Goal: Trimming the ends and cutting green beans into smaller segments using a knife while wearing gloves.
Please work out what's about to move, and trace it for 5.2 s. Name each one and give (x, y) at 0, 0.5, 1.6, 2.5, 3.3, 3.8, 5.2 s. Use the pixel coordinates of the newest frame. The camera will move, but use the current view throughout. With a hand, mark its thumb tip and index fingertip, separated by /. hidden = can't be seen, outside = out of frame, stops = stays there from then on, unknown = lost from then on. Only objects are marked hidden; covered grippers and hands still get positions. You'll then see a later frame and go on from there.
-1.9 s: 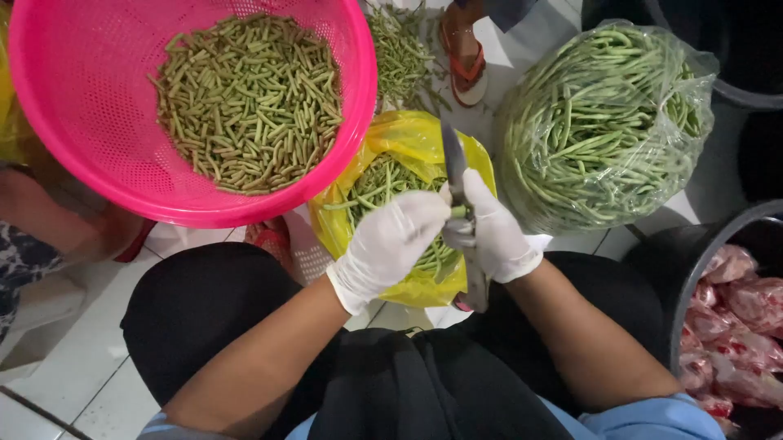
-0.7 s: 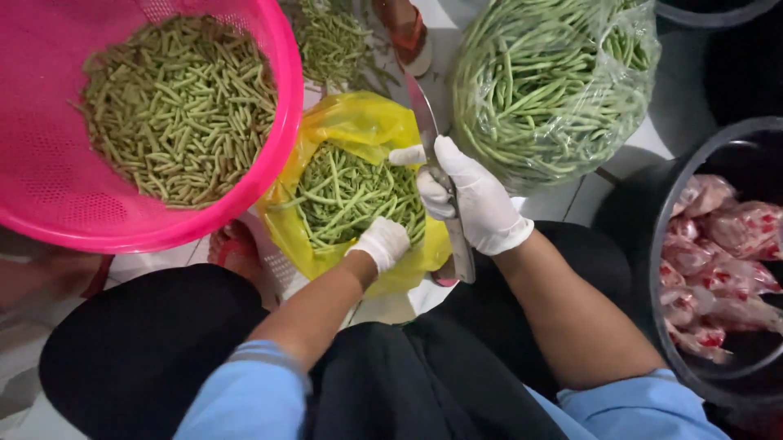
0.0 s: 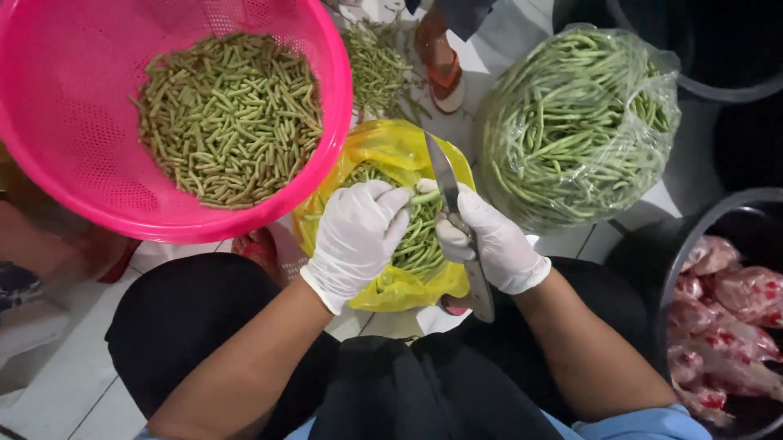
kitchen knife: (460, 225) (440, 221) (456, 215) (435, 222) (292, 183) (316, 192) (487, 209)
green bean: (414, 199) (410, 212) (408, 206) (279, 143) (289, 165) hidden hidden
left hand: (409, 207)/(408, 196) (402, 205)/(409, 195) (405, 240)/(410, 223) (319, 164)/(312, 151) (283, 185)/(277, 177) (219, 167)/(210, 141) (395, 241)/(393, 242)
right hand: (463, 200)/(432, 188) (450, 184)/(417, 218) (470, 191)/(424, 201) (427, 175)/(401, 201) (294, 190)/(293, 170) (281, 149)/(273, 143) (477, 208)/(469, 192)

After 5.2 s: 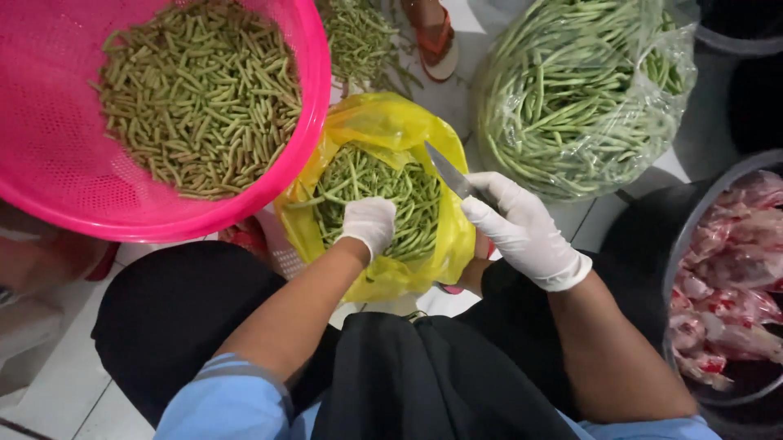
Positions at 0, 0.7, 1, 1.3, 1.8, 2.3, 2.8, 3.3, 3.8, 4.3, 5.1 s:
kitchen knife: (477, 199) (438, 222) (423, 215) (447, 185) (425, 196) (427, 210) (417, 215) (424, 202) (312, 183) (247, 156) (240, 184)
green bean: hidden (328, 196) (325, 209) (305, 169) (305, 186) (311, 214) (397, 249) (301, 171) (259, 161) (179, 179) (188, 179)
left hand: (387, 225)/(385, 226) (380, 170)/(367, 188) (359, 183)/(361, 192) (286, 177)/(292, 155) (263, 184)/(275, 176) (294, 214)/(303, 201) (348, 212)/(353, 205) (256, 181)/(260, 169) (228, 186)/(225, 173) (169, 191)/(156, 174) (196, 176)/(182, 162)
right hand: (466, 199)/(458, 180) (431, 199)/(411, 172) (420, 182)/(394, 182) (450, 129)/(415, 135) (433, 161)/(385, 149) (427, 168)/(389, 175) (431, 180)/(384, 204) (404, 158)/(388, 145) (293, 156)/(268, 136) (214, 117)/(212, 145) (205, 155)/(205, 153)

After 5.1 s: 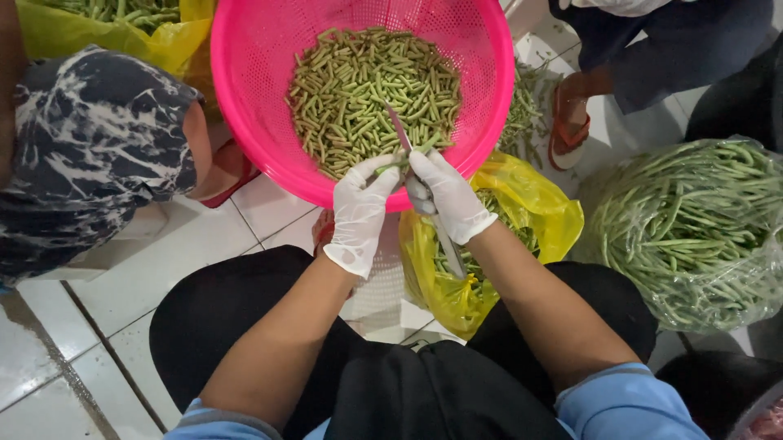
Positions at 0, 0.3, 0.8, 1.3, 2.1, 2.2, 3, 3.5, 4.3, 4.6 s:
kitchen knife: (422, 188) (440, 192) (604, 229) (679, 291) (639, 306) (630, 303) (633, 269) (594, 238) (610, 290) (650, 313)
green bean: hidden hidden hidden hidden (580, 257) (586, 248) (554, 186) (583, 182) (583, 237) (571, 249)
left hand: (402, 168)/(396, 153) (386, 155)/(370, 130) (475, 258)/(473, 261) (497, 257)/(490, 252) (637, 265)/(603, 268) (626, 265)/(598, 274) (534, 182)/(526, 167) (570, 189)/(574, 169) (571, 240)/(574, 223) (556, 239)/(559, 220)
right hand: (413, 155)/(406, 152) (424, 156)/(417, 154) (617, 190)/(572, 191) (698, 264)/(646, 247) (652, 282)/(623, 252) (641, 280)/(614, 254) (664, 227)/(633, 216) (606, 220)/(581, 193) (648, 261)/(595, 266) (702, 284)/(634, 280)

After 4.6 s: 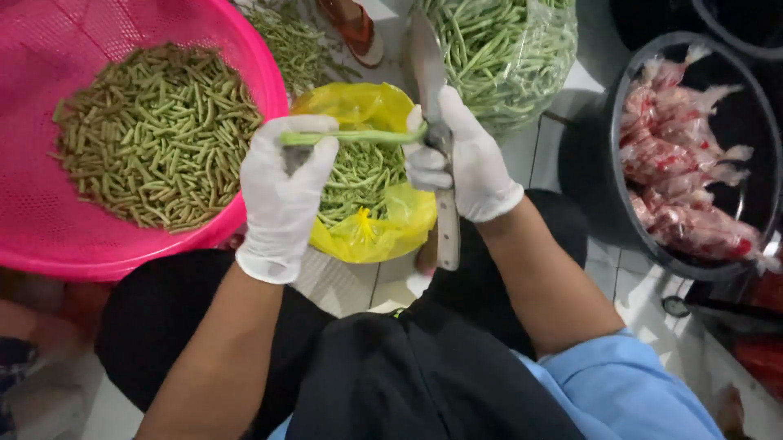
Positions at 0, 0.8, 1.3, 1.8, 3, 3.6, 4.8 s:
kitchen knife: (439, 137) (374, 146) (376, 148) (377, 171) (273, 166) (213, 171) (415, 127)
green bean: (350, 137) (342, 139) (339, 140) (222, 113) (237, 140) (208, 153) hidden
left hand: (334, 139)/(320, 123) (324, 146)/(312, 149) (337, 144)/(338, 131) (233, 119)/(241, 102) (232, 174)/(223, 156) (206, 176)/(186, 162) (320, 181)/(325, 185)
right hand: (451, 87)/(411, 123) (348, 106)/(339, 130) (370, 108)/(361, 147) (351, 134)/(345, 130) (235, 138)/(233, 142) (190, 166)/(182, 153) (397, 101)/(378, 102)

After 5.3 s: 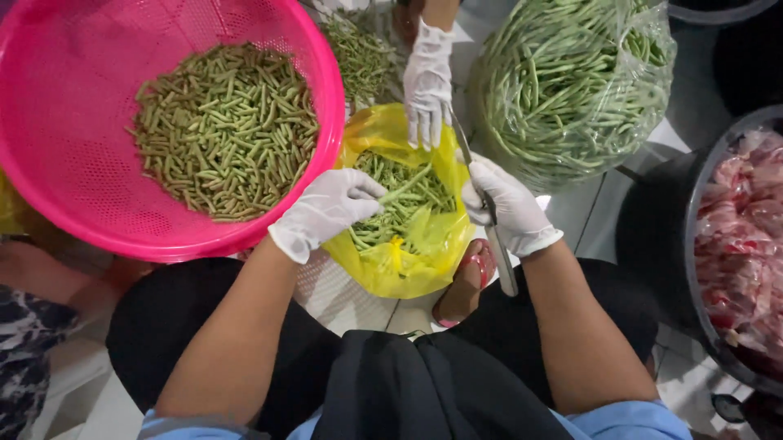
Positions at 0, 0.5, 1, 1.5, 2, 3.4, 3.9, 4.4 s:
kitchen knife: (483, 198) (436, 212) (398, 207) (416, 207) (430, 210) (392, 182) (439, 171) (374, 211)
green bean: (399, 189) (369, 196) (316, 192) (260, 176) (368, 243) (320, 248) (318, 227) (275, 180)
left hand: (381, 210)/(389, 194) (350, 191)/(340, 203) (322, 203)/(323, 189) (275, 174)/(278, 161) (368, 205)/(375, 189) (326, 234)/(323, 179) (316, 219)/(326, 212) (263, 185)/(268, 170)
right hand: (475, 163)/(457, 150) (428, 183)/(407, 180) (399, 169)/(375, 201) (405, 174)/(383, 158) (433, 177)/(404, 176) (384, 153)/(374, 161) (428, 122)/(420, 113) (354, 180)/(336, 174)

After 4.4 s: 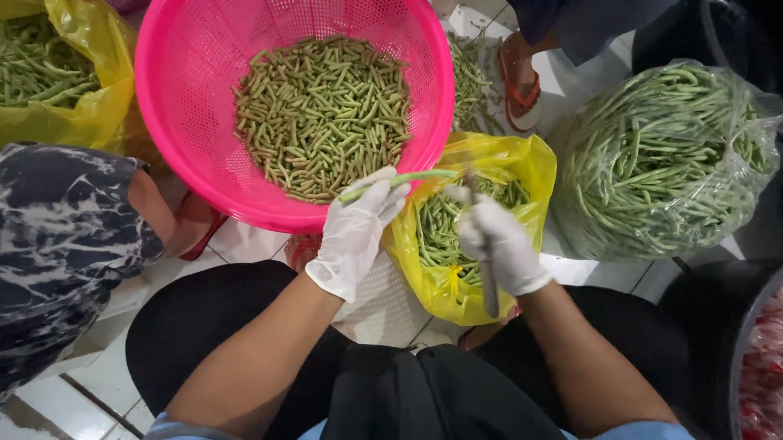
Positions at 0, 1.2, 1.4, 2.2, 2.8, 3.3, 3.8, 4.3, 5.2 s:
kitchen knife: (481, 235) (360, 200) (362, 198) (419, 212) (608, 252) (584, 273) (558, 255) (547, 225) (537, 251)
green bean: (398, 180) (327, 166) (332, 163) hidden hidden hidden hidden hidden hidden
green bean: hidden hidden hidden hidden hidden (541, 230) (523, 233) (456, 199) (496, 233)
left hand: (389, 182)/(391, 168) (340, 171)/(327, 154) (323, 171)/(314, 156) (347, 161)/(315, 127) (422, 242)/(424, 245) (528, 238)/(533, 226) (516, 216)/(500, 225) (436, 203)/(449, 189) (458, 236)/(478, 231)
right hand: (476, 201)/(450, 189) (342, 178)/(335, 166) (347, 178)/(340, 160) (386, 162)/(388, 172) (625, 216)/(589, 211) (596, 245)/(568, 217) (561, 216)/(529, 221) (563, 176)/(542, 188) (560, 227)/(519, 230)

